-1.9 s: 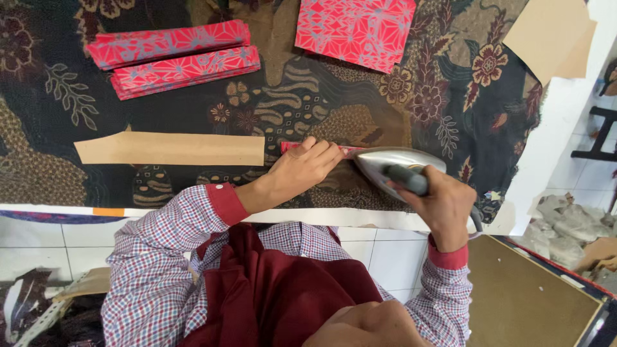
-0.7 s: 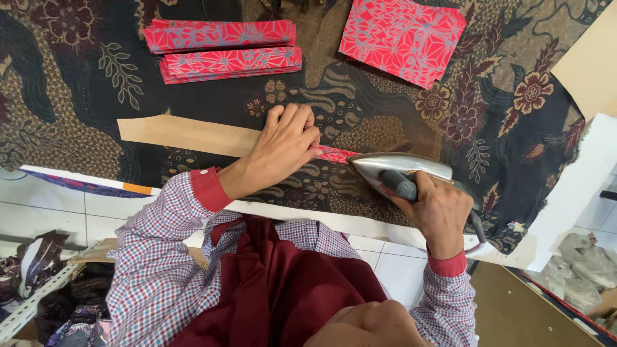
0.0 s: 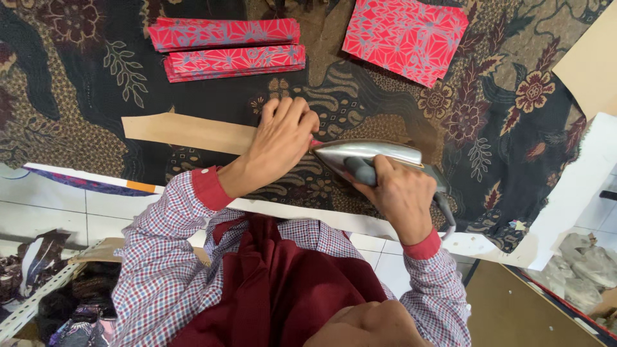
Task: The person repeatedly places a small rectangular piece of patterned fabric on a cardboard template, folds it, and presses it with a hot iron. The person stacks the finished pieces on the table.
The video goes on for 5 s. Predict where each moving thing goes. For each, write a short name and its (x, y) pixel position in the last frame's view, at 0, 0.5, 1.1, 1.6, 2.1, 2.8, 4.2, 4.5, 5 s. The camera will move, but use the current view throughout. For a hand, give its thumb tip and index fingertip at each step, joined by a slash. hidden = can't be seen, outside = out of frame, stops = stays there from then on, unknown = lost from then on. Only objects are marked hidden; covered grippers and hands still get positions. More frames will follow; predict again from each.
metal iron with dark grey handle: (368, 164) (375, 166) (494, 171) (562, 154) stops
long tan cardboard template strip: (205, 134) (205, 134) (205, 134) (205, 134) (205, 134) (205, 134) (205, 145) (275, 163) (330, 151)
red patterned fabric piece: (320, 146) (320, 147) (351, 158) (355, 160) (258, 84) hidden hidden hidden hidden
red patterned fabric piece: hidden hidden hidden hidden hidden (408, 21) (357, 153) (362, 155) (361, 158)
left hand: (309, 136)/(314, 127) (308, 151)/(321, 140) (320, 150)/(323, 136) (319, 152)/(326, 143) (208, 85)/(200, 80) (296, 74)/(293, 63) (252, 151)/(251, 133) (316, 179)/(321, 171) (308, 143)/(309, 130)
right hand: (353, 180)/(379, 172) (349, 171)/(381, 170) (498, 174)/(506, 167) (434, 181)/(458, 166) (315, 77)/(322, 58) (388, 68)/(401, 44) (378, 184)/(380, 171) (359, 200)/(371, 184) (404, 170)/(429, 160)

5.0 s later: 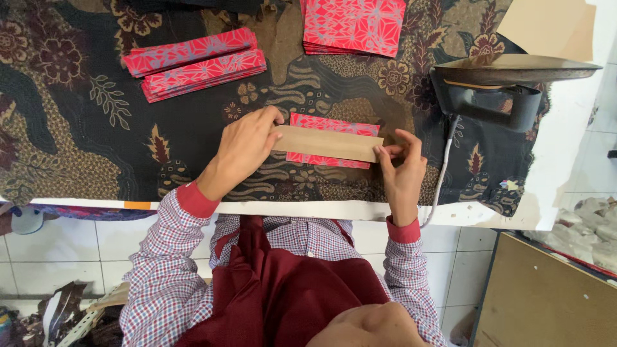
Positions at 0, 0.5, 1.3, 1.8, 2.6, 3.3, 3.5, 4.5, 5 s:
metal iron with dark grey handle: (503, 83) (503, 83) (503, 83) (503, 83) (503, 83) (503, 83) (503, 83) (370, 158) (359, 140)
long tan cardboard template strip: (305, 141) (305, 141) (315, 141) (316, 142) (319, 143) (314, 146) stops
red patterned fabric piece: (334, 141) (334, 141) (337, 142) (338, 139) (342, 145) (344, 147) (344, 147) (338, 146) (320, 148)
left hand: (280, 133)/(278, 120) (279, 134)/(275, 123) (316, 164)/(320, 158) (319, 157)/(319, 148) (318, 141)/(339, 124) (325, 150)/(345, 133) (325, 151)/(344, 136) (332, 156)/(337, 122) (305, 157)/(304, 143)
right hand: (377, 146)/(397, 131) (375, 148)/(395, 136) (366, 163)/(365, 151) (363, 161)/(368, 156) (364, 158)/(373, 120) (365, 159)/(363, 145) (376, 155)/(374, 144) (379, 169)/(398, 169) (355, 148)/(382, 138)

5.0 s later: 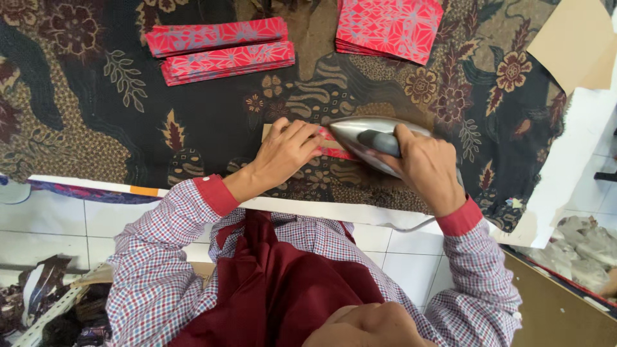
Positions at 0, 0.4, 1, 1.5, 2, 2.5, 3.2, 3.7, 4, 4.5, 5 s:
metal iron with dark grey handle: (381, 145) (352, 124) (385, 177) (340, 158) (510, 117) (503, 108) stops
long tan cardboard template strip: (330, 144) (323, 141) (325, 142) (320, 137) (323, 140) (323, 142) (188, 127) stops
red patterned fabric piece: (337, 147) (340, 148) (348, 142) (350, 139) (350, 139) (355, 146) (358, 148) (357, 149) (360, 145) stops
left hand: (319, 155)/(320, 140) (311, 153)/(307, 138) (315, 150)/(306, 143) (286, 133)/(294, 119) (290, 137)/(297, 118) (293, 131)/(298, 123) (282, 160)/(284, 152) (328, 164)/(331, 159) (332, 157)/(338, 148) (326, 148)/(334, 137) (328, 145)/(334, 135)
right hand: (373, 152)/(402, 144) (347, 135)/(374, 124) (378, 187)/(399, 180) (329, 171)/(356, 165) (516, 142)/(516, 130) (383, 166)/(392, 162) (379, 176)/(372, 163) (363, 174)/(378, 150) (371, 165)/(376, 150) (382, 151)/(390, 153) (382, 150)/(391, 152)

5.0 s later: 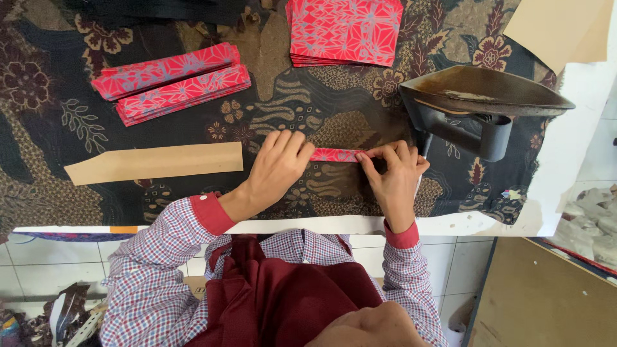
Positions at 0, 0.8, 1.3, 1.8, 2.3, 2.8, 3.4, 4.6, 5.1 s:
metal iron with dark grey handle: (476, 105) (476, 105) (401, 164) (368, 164) (367, 164) (359, 164) (314, 156) (501, 112) (501, 112)
red patterned fabric piece: (328, 155) (323, 152) (320, 152) (303, 153) (302, 155) (297, 155) hidden (262, 119) (186, 67)
left hand: (300, 159)/(305, 148) (319, 170)/(335, 152) (319, 171)/(334, 155) (288, 159)/(277, 147) (287, 160)/(278, 148) (284, 153)/(273, 148) (259, 150)/(264, 138) (229, 125)/(226, 116) (169, 102)/(155, 92)
right hand: (359, 156)/(369, 157) (428, 145)/(476, 140) (405, 175)/(431, 169) (368, 178)/(388, 168) (369, 178)/(386, 164) (362, 176)/(382, 168) (310, 168)/(334, 158) (454, 141)/(493, 120) (365, 98)/(359, 79)

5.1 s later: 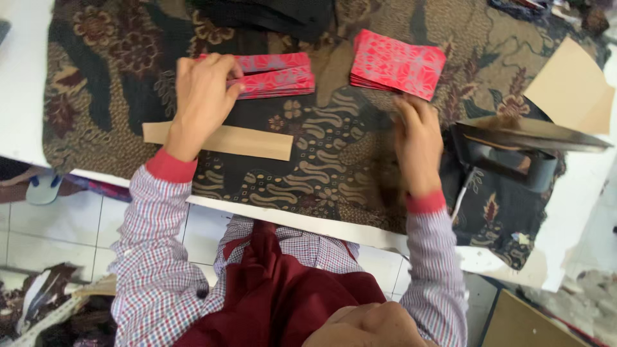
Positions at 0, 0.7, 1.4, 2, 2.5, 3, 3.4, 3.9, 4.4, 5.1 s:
metal iron with dark grey handle: (521, 147) (521, 147) (521, 147) (521, 147) (521, 147) (521, 147) (521, 147) (521, 147) (521, 147) (493, 149)
long tan cardboard template strip: (220, 139) (209, 141) (299, 157) (334, 161) (337, 163) (343, 161) (342, 161) stops
red patterned fabric piece: hidden (391, 61) (359, 163) (358, 169) (356, 168) (362, 164) (361, 164) (362, 171) stops
left hand: (242, 87)/(237, 75) (245, 144)/(247, 129) (333, 162)/(336, 157) (312, 148)/(311, 141) (318, 162)/(329, 154) (336, 175)/(340, 168) (337, 167)/(348, 157) (340, 166)/(358, 159) (350, 184)/(363, 163) (343, 173)/(360, 160)
right hand: (399, 119)/(398, 102) (389, 82)/(390, 80) (356, 194)/(367, 177) (393, 178)/(416, 172) (388, 179)/(395, 173) (375, 189)/(381, 182) (380, 183)/(387, 177) (380, 184)/(383, 166) (382, 186)/(384, 173) (493, 171)/(507, 165)

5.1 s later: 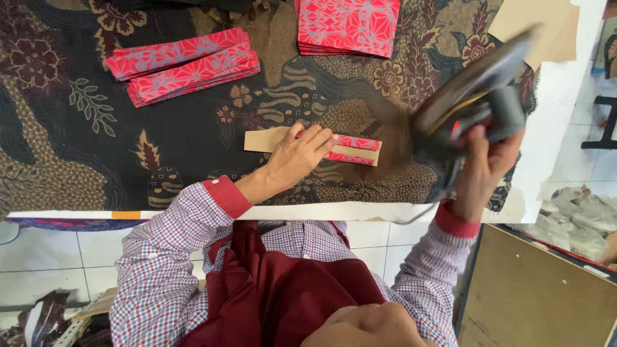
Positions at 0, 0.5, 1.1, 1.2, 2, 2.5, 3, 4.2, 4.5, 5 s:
metal iron with dark grey handle: (472, 101) (375, 157) (340, 123) (361, 125) (327, 160) (462, 119) (482, 97) stops
long tan cardboard template strip: (312, 146) (308, 144) (312, 145) (312, 147) (302, 141) (308, 139) (307, 145) (176, 145) stops
left hand: (318, 152)/(334, 135) (314, 151)/(323, 138) (302, 159)/(297, 152) (300, 156)/(295, 150) (278, 138)/(280, 129) (275, 147)/(279, 123) (278, 137)/(281, 132) (313, 162)/(319, 150) (314, 157)/(318, 147) (306, 148)/(313, 138)
right hand: (475, 125)/(488, 115) (379, 159)/(402, 155) (329, 135)/(357, 125) (350, 133)/(376, 124) (314, 171)/(339, 166) (474, 124)/(489, 110) (381, 161)/(389, 152) (350, 169)/(362, 144) (362, 159)/(363, 148) (365, 148)/(374, 149)

